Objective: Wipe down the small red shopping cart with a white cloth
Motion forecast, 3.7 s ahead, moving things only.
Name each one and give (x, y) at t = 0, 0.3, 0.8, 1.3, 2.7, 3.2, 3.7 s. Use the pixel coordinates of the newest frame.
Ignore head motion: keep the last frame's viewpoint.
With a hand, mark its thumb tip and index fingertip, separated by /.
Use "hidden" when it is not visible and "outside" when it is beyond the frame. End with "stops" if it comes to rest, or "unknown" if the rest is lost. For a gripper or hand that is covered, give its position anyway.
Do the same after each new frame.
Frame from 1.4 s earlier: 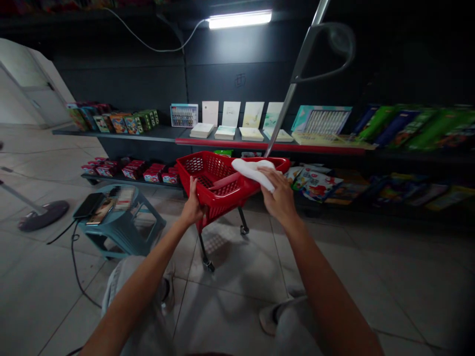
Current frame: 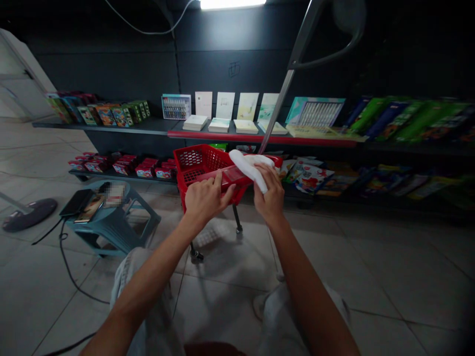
small red shopping cart: (219, 180) (210, 184) (203, 183) (211, 187) (223, 180) stops
white cloth: (251, 167) (257, 168) (250, 172) (255, 179) (220, 192) (272, 166) (211, 177)
left hand: (234, 187)/(220, 172) (213, 186)/(206, 172) (185, 183)/(188, 174) (177, 175)/(178, 183) (200, 190)/(202, 191) (193, 198)/(196, 184) (198, 200)/(201, 192)
right hand: (256, 182)/(251, 167) (263, 180)/(259, 166) (259, 179)/(255, 171) (264, 185)/(257, 181) (228, 208)/(218, 196) (281, 168)/(273, 158) (211, 189)/(207, 179)

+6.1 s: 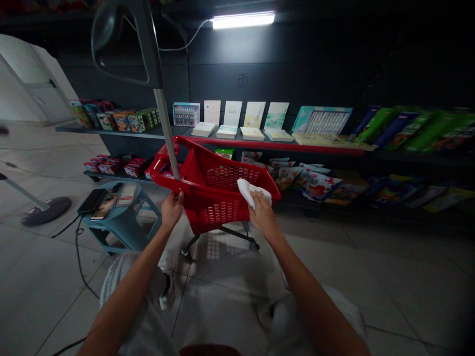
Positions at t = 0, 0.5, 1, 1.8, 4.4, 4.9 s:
small red shopping cart: (217, 193) hidden hidden (217, 190) (226, 183) (226, 183)
white cloth: (252, 193) (241, 189) (254, 192) (253, 193) (222, 195) (222, 204)
right hand: (251, 205)/(250, 192) (241, 205)/(238, 190) (256, 202)/(253, 191) (253, 204)/(250, 191) (215, 207)/(211, 201) unknown

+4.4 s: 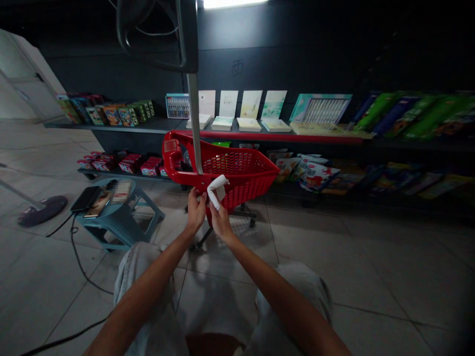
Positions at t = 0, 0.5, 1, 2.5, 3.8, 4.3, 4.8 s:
small red shopping cart: (221, 176) (222, 176) (221, 176) (218, 179) (217, 179) (217, 182) (214, 184)
white cloth: (217, 189) (217, 198) (218, 205) (211, 213) (210, 216) (260, 203) (280, 175)
left hand: (204, 194)/(201, 188) (210, 204)/(204, 191) (209, 206)/(199, 190) (202, 195)/(193, 186) (199, 194)/(190, 187) (198, 197)/(189, 190) (191, 196)/(182, 191)

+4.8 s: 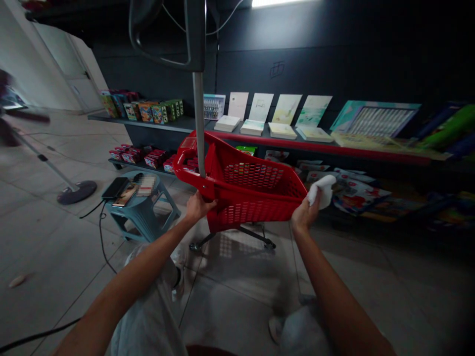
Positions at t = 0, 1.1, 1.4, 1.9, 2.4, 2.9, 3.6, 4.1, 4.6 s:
white cloth: (321, 190) (286, 212) (276, 210) (276, 217) (283, 211) (257, 213) (262, 210) (256, 207) hidden
left hand: (216, 200)/(207, 192) (217, 203)/(205, 204) (230, 207)/(222, 213) (238, 210)/(231, 215) (240, 210)/(237, 211) (237, 208)/(232, 210) (237, 212)/(230, 204) (248, 220)/(235, 206) (244, 215)/(225, 202)
right hand: (305, 198)/(312, 187) (282, 213)/(279, 206) (281, 215)/(276, 206) (280, 218)/(272, 214) (288, 214)/(288, 222) (263, 220)/(265, 225) (273, 209)/(266, 213) (266, 212)/(262, 220) unknown

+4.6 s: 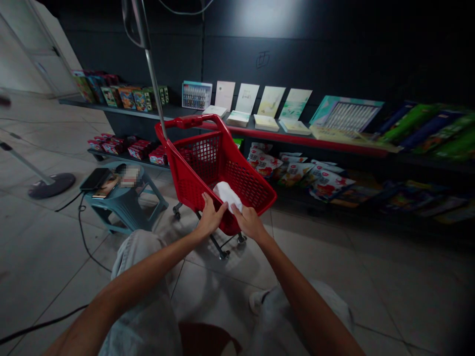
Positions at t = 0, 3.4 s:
left hand: (226, 202)/(208, 191) (196, 195)/(199, 180)

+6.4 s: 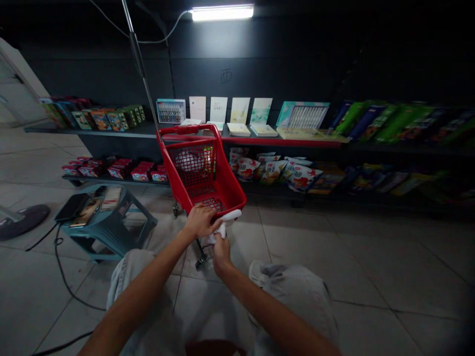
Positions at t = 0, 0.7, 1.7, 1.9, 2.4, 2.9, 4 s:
small red shopping cart: (200, 180) (200, 183) (200, 186) (200, 188) (198, 189) (201, 197) (202, 207)
white cloth: hidden (250, 230) (221, 218) (252, 198) (225, 209) (224, 198) (225, 188)
left hand: (222, 221)/(214, 220) (214, 227)/(208, 229) (209, 232)/(203, 235) (204, 232)/(196, 237) (204, 234)/(195, 239) (200, 248)/(191, 253) (179, 198)/(179, 190)

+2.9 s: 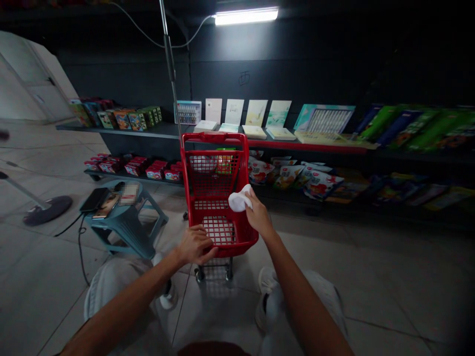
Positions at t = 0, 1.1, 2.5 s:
small red shopping cart: (218, 198) (217, 207) (216, 209)
white cloth: (240, 200) (243, 190) (205, 198)
left hand: (216, 248)/(206, 251) (196, 197)/(196, 189) (197, 202)/(196, 198)
right hand: (246, 206)/(243, 191) (248, 203)/(246, 183) (209, 199)/(207, 196)

